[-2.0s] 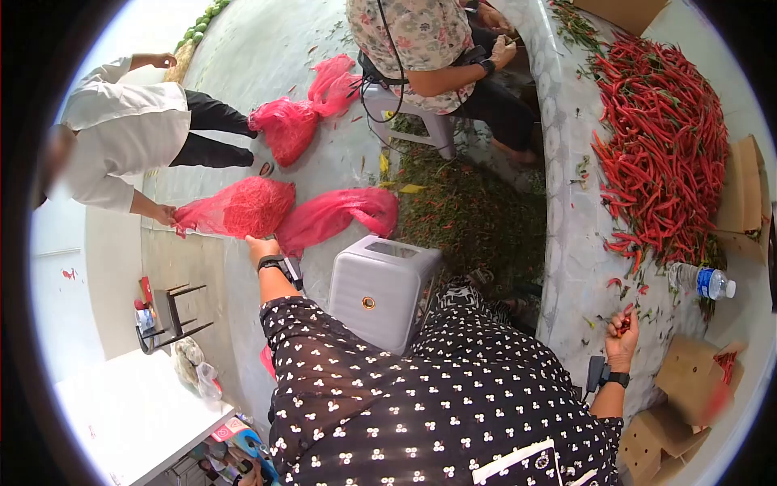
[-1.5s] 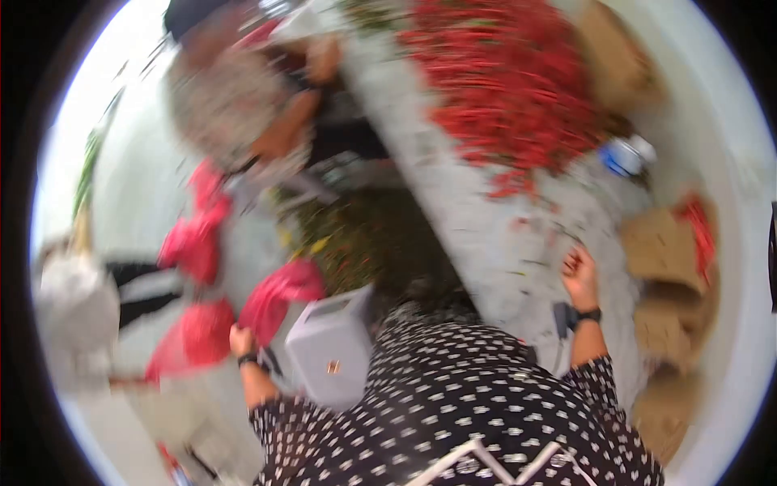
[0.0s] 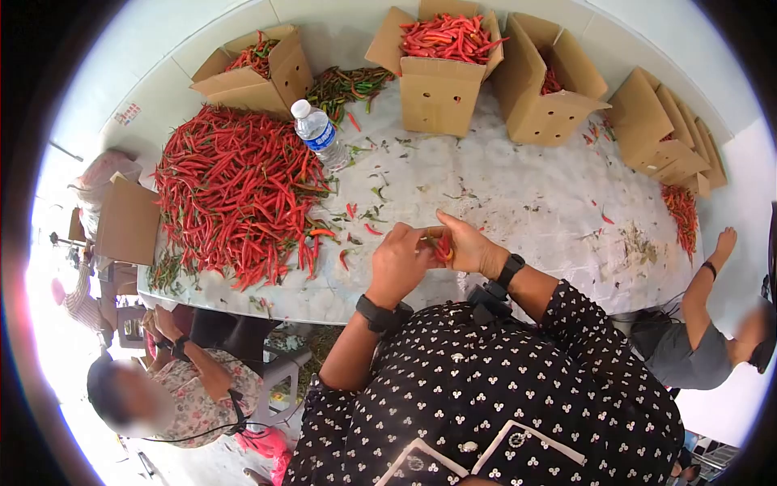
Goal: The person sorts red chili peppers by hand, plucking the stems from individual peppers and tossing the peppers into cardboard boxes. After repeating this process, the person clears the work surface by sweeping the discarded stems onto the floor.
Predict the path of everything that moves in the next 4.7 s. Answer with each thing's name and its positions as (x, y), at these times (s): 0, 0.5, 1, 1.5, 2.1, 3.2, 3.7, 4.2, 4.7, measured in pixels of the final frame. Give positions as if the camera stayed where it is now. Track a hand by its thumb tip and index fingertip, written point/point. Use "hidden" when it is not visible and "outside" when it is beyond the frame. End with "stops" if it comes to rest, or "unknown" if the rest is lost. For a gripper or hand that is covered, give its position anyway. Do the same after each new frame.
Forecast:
handful of red chili peppers: (444, 248) (439, 237) (439, 230) (426, 213) (421, 224) (433, 223) stops
left hand: (425, 250)/(425, 235) (407, 226)/(403, 224) (425, 226)/(426, 218) (406, 217)/(409, 210) (402, 221)/(399, 214) (381, 223)/(386, 230) (382, 230)/(387, 229) (239, 216)/(214, 211) (262, 218)/(236, 210)
right hand: (440, 210)/(414, 235) (429, 209)/(414, 225) (428, 200)/(419, 222) (423, 189)/(407, 205) (412, 210)/(403, 213) (425, 207)/(425, 216) stops

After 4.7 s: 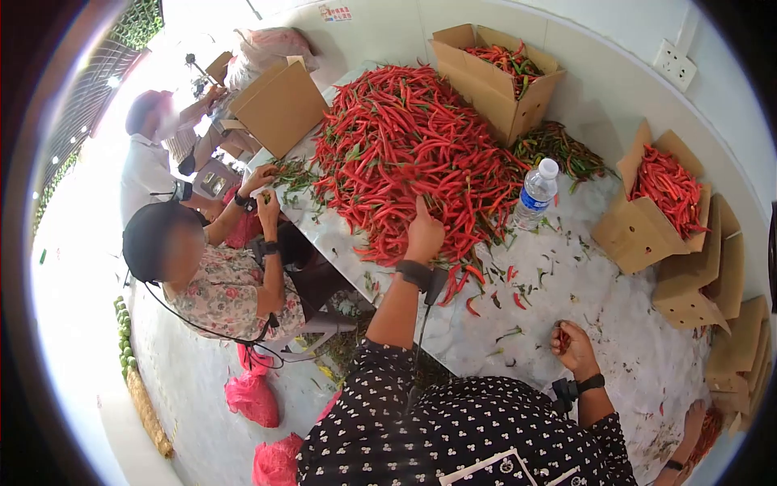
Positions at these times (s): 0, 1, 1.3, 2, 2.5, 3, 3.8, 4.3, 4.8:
handful of red chili peppers: (562, 339) (615, 325) (632, 335) hidden hidden hidden hidden hidden hidden
small orange-red chili pepper: hidden (516, 328) (517, 323) (518, 324) (518, 323) (573, 335) (560, 333) (560, 343) (556, 346)
dark greenish chili pepper: hidden hidden hidden hidden hidden hidden hidden (543, 308) (548, 326)
left hand: (434, 222)/(413, 194) (521, 320)/(520, 323) (519, 314)/(520, 319) (520, 313)/(521, 317) (521, 311)/(521, 316) (573, 338)/(576, 331) (498, 255)/(502, 249) (542, 299)/(541, 303) (546, 309)/(538, 315)
right hand: (565, 324)/(560, 325) (640, 315)/(615, 306) (655, 327)/(638, 313) (714, 325)/(710, 319) (728, 207)/(725, 200) (578, 317)/(559, 321) (579, 318)/(557, 321) (564, 323)/(553, 327) (557, 330)/(551, 329)

